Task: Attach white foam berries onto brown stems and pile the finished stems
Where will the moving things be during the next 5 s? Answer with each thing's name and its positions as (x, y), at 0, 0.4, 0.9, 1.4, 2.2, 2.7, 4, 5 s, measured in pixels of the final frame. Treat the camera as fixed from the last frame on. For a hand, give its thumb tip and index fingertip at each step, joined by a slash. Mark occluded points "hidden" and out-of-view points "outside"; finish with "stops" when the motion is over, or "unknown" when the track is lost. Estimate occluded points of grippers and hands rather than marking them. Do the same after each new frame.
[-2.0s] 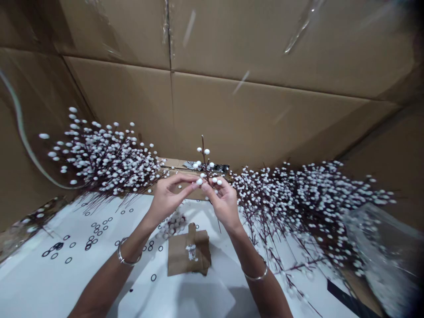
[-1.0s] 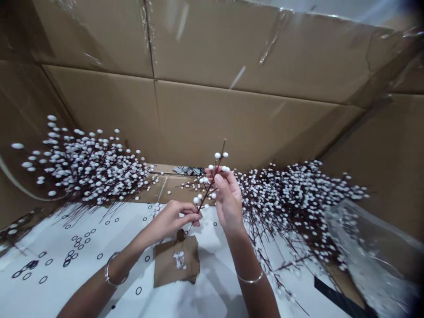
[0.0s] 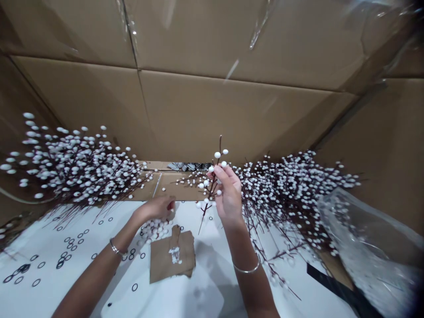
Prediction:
brown stem with white berries: (212, 185) (197, 191) (179, 202) (179, 205) (180, 209) (185, 213) (179, 209) (182, 196)
white foam berry: (173, 209) (166, 187) (162, 180) (167, 182) (169, 182) (171, 183) (169, 186) hidden
left hand: (169, 212)/(172, 210) (168, 190)/(168, 186) (162, 181)/(161, 176) (165, 182)/(165, 180) (167, 187)/(164, 183) (170, 189)/(167, 185) (168, 189)/(164, 187) (183, 202)/(183, 203)
right hand: (215, 167)/(216, 167) (194, 175)/(196, 175) (172, 190)/(177, 192) (170, 191)/(178, 194) (171, 191)/(179, 194) (171, 195)/(182, 194) (172, 192)/(176, 193) (187, 182)/(187, 172)

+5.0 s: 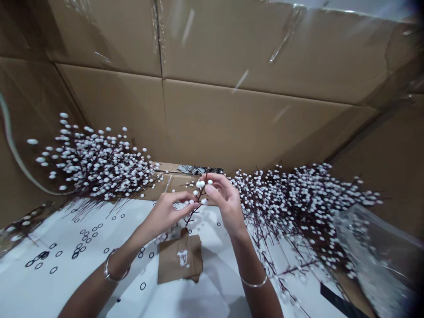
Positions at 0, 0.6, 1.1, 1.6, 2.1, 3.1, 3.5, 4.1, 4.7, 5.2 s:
brown stem with white berries: (198, 200) (220, 200) (222, 201) (201, 215) (203, 221) (205, 224) (202, 222) (216, 199) (149, 176) (140, 176)
white foam berry: hidden hidden (182, 203) (187, 192) (186, 187) (187, 190) (187, 190) (241, 167) hidden hidden
left hand: (198, 205)/(197, 206) (174, 209)/(175, 208) (181, 205)/(181, 205) (186, 197)/(188, 186) (185, 191)/(183, 183) (188, 197)/(183, 190) (187, 196)/(183, 191) unknown
right hand: (205, 187)/(205, 177) (233, 176)/(227, 178) (234, 176)/(229, 180) (200, 188)/(198, 196) (195, 194)/(194, 204) (195, 196)/(195, 204) (193, 196)/(193, 203) (237, 177)/(233, 183) (231, 177)/(235, 159) (224, 179)/(229, 162)

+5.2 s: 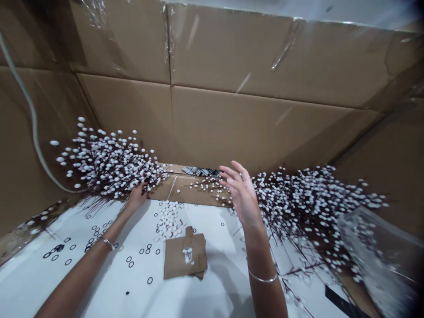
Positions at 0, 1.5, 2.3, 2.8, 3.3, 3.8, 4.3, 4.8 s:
left hand: (147, 192)/(148, 185) (142, 191)/(148, 181) (144, 195)/(151, 188) (161, 206)/(167, 202) (161, 246)/(169, 240) (129, 270)/(142, 257) (137, 283)/(151, 271) (145, 269)/(159, 259)
right hand: (229, 179)/(233, 163) (238, 191)/(239, 192) (239, 206)/(241, 201) (248, 200)/(247, 189) (246, 205)/(244, 195) (260, 199)/(263, 200) (262, 198)/(261, 196) (255, 192)/(258, 189)

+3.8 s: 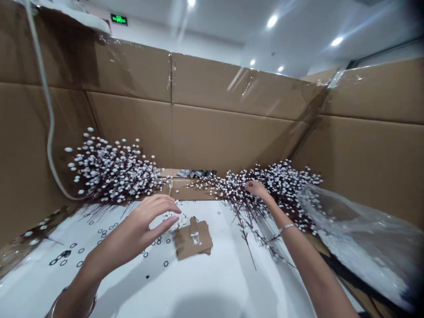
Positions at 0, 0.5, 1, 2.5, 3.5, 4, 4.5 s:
brown stem with white berries: hidden hidden hidden (245, 193) (196, 160) (204, 165) (186, 153)
cardboard glue applicator strip: (194, 229) (194, 229) (194, 229) (194, 229) (194, 229) (195, 230) (201, 188)
left hand: (174, 221)/(180, 214) (181, 226)/(189, 218) (182, 221)/(190, 214) (183, 218)/(189, 212) (192, 189)/(193, 199) (191, 192)/(191, 199) (182, 181)/(185, 185)
right hand: (245, 187)/(247, 188) (246, 186)/(246, 185) (241, 183)/(243, 181) (239, 186)/(240, 185) (198, 178)/(195, 174) (193, 220)/(197, 222) (205, 183)/(206, 185)

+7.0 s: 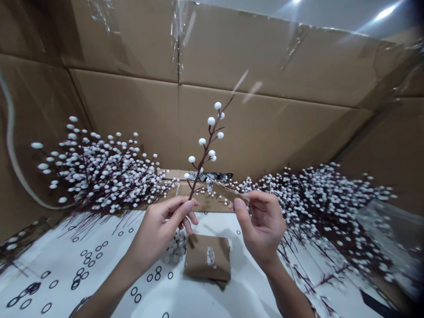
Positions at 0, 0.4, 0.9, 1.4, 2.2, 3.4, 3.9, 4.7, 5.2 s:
brown stem with white berries: (205, 155) (206, 155) (204, 155) (202, 154) (207, 156) (221, 170) (214, 165) (215, 170) (221, 179)
cardboard glue applicator strip: (229, 193) (226, 194) (225, 195) (228, 194) (246, 184) (245, 181) (243, 183) (262, 170) (264, 168)
left hand: (194, 203)/(198, 207) (195, 204)/(199, 210) (196, 204)/(201, 209) (193, 203)/(199, 208) (196, 205)/(200, 208) (201, 211)/(202, 222) (197, 206)/(199, 211) (197, 207)/(202, 211) (200, 213)/(206, 220)
right hand: (236, 206)/(243, 197) (234, 208)/(241, 200) (231, 211)/(238, 203) (235, 210)/(244, 202) (250, 202)/(264, 197) (249, 196)/(259, 193) (247, 198)/(256, 196) (265, 184)/(275, 186) (266, 182)/(276, 185)

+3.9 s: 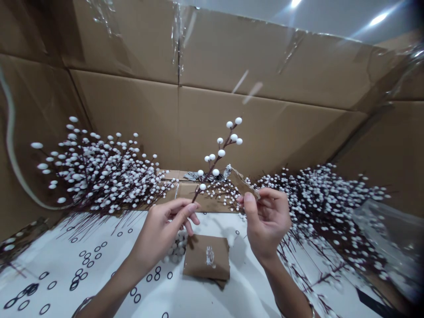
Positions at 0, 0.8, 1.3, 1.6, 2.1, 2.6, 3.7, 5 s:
brown stem with white berries: (213, 165) (215, 170) (221, 179) (221, 179) (222, 179) (221, 179) (217, 179) (226, 185)
cardboard glue applicator strip: (242, 183) (260, 171) (261, 169) (261, 169) (262, 169) (261, 169) (259, 169) (283, 163)
left hand: (197, 206)/(199, 211) (197, 207)/(202, 211) (200, 213)/(205, 219) (200, 213)/(205, 220) (200, 212)/(205, 220) (200, 212)/(205, 218) (197, 210)/(202, 217) (197, 214)/(201, 225)
right hand: (246, 197)/(255, 196) (263, 184)/(273, 186) (264, 182)/(274, 185) (263, 182)/(272, 185) (266, 182)/(275, 185) (264, 182)/(274, 185) (261, 183)/(268, 182) (285, 175)/(294, 179)

